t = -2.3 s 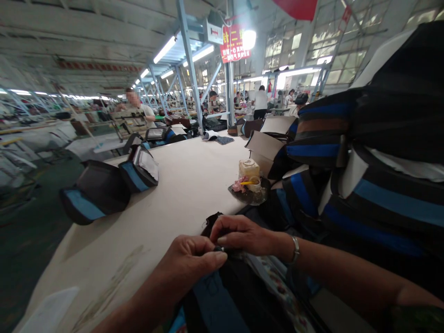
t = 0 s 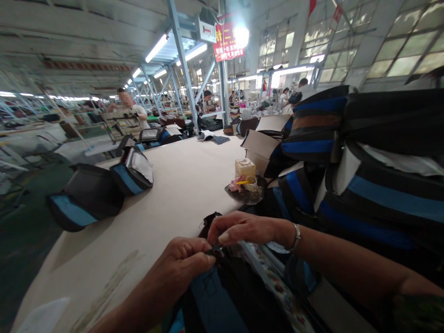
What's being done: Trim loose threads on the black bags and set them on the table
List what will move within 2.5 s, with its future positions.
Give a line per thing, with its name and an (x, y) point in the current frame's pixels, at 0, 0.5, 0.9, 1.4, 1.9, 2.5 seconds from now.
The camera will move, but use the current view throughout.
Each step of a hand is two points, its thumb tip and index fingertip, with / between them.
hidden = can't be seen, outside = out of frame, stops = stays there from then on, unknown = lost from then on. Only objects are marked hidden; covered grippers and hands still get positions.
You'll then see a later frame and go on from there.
black bag with blue stripe: (223, 289) (225, 288) (224, 302) (230, 299) (226, 295) (232, 304)
left hand: (216, 258)/(207, 274) (212, 258)/(204, 278) (222, 268)/(200, 282) (223, 264)/(207, 288) (210, 269)/(201, 287) (205, 268)/(194, 290)
right hand: (219, 249)/(212, 249) (221, 254)/(220, 254) (230, 275)/(229, 277) (219, 272)/(241, 258) (219, 267)/(232, 264) (208, 276)/(233, 268)

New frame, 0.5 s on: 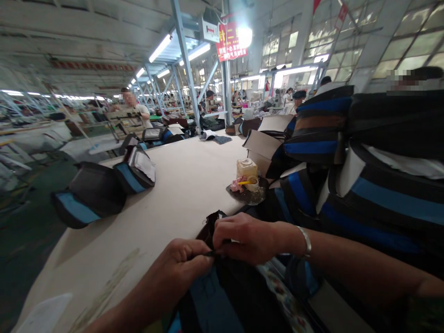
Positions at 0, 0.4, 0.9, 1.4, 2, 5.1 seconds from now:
black bag with blue stripe: (225, 289) (225, 303) (231, 300) (227, 296) (233, 305) (208, 274)
left hand: (213, 258)/(205, 277) (223, 269)/(201, 281) (224, 264)/(208, 288) (211, 269)/(202, 287) (207, 268)/(195, 289) (170, 212)/(182, 223)
right hand: (222, 254)/(221, 254) (231, 276)/(230, 277) (220, 272)/(242, 259) (220, 268)/(233, 264) (209, 276)/(234, 269) outside/(255, 324)

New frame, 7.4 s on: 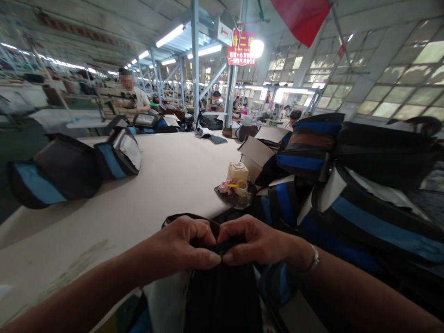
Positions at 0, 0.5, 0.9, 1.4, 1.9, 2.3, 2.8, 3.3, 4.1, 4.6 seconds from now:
black bag with blue stripe: (215, 289) (217, 278) (216, 274) (220, 277) (211, 292) (232, 291) (184, 302) (178, 315) (195, 308) (196, 309)
left hand: (221, 261)/(210, 260) (216, 252)/(214, 254) (216, 246)/(211, 250) (212, 245)/(216, 255) (226, 262)/(205, 274) (215, 271)/(211, 285) (154, 282)/(142, 287) (181, 285)/(174, 291) (191, 279)/(184, 290) (188, 282)/(183, 292)
right hand: (224, 267)/(222, 256) (222, 256)/(223, 248) (226, 249)/(223, 245) (226, 245)/(225, 243) (232, 276)/(227, 277) (242, 266)/(242, 266) (189, 260)/(188, 256) (185, 286)/(186, 264) (197, 278)/(197, 265) (200, 272)/(196, 265)

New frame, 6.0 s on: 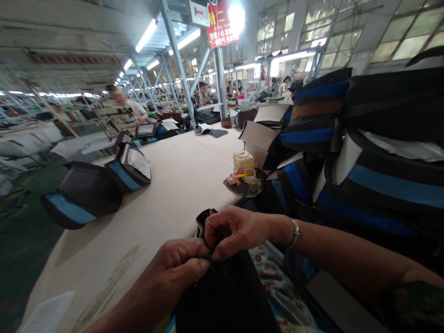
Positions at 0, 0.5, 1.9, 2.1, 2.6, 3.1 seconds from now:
black bag with blue stripe: (222, 289) (221, 288) (224, 288) (225, 287) (224, 295) (231, 295)
left hand: (208, 266)/(204, 278) (208, 257)/(198, 274) (217, 255)/(209, 275) (213, 258)/(207, 272) (220, 252)/(203, 274) (223, 265)/(215, 289)
right hand: (216, 268)/(212, 251) (219, 263)/(213, 250) (217, 259)/(217, 251) (218, 256)/(218, 252) (234, 271)/(233, 271) (228, 261)/(232, 265)

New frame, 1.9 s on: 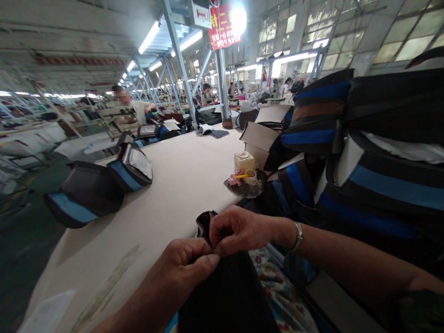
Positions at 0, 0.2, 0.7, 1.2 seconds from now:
black bag with blue stripe: (223, 289) (224, 287) (223, 296) (230, 296)
left hand: (217, 256)/(208, 275) (212, 258)/(206, 272) (220, 252)/(202, 274) (223, 265)/(214, 289)
right hand: (217, 259)/(217, 251) (217, 256)/(218, 252) (233, 272)/(233, 271) (227, 261)/(231, 265)

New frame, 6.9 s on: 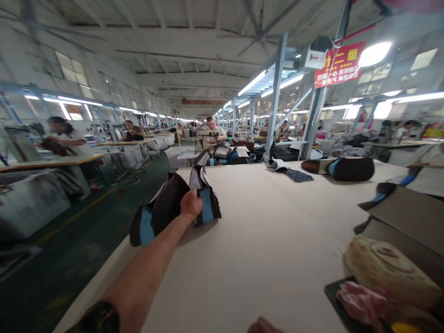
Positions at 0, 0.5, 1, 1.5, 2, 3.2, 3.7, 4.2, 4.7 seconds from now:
black bag with blue stripe and pale lining: (205, 196) (276, 329) hidden hidden hidden hidden hidden hidden hidden

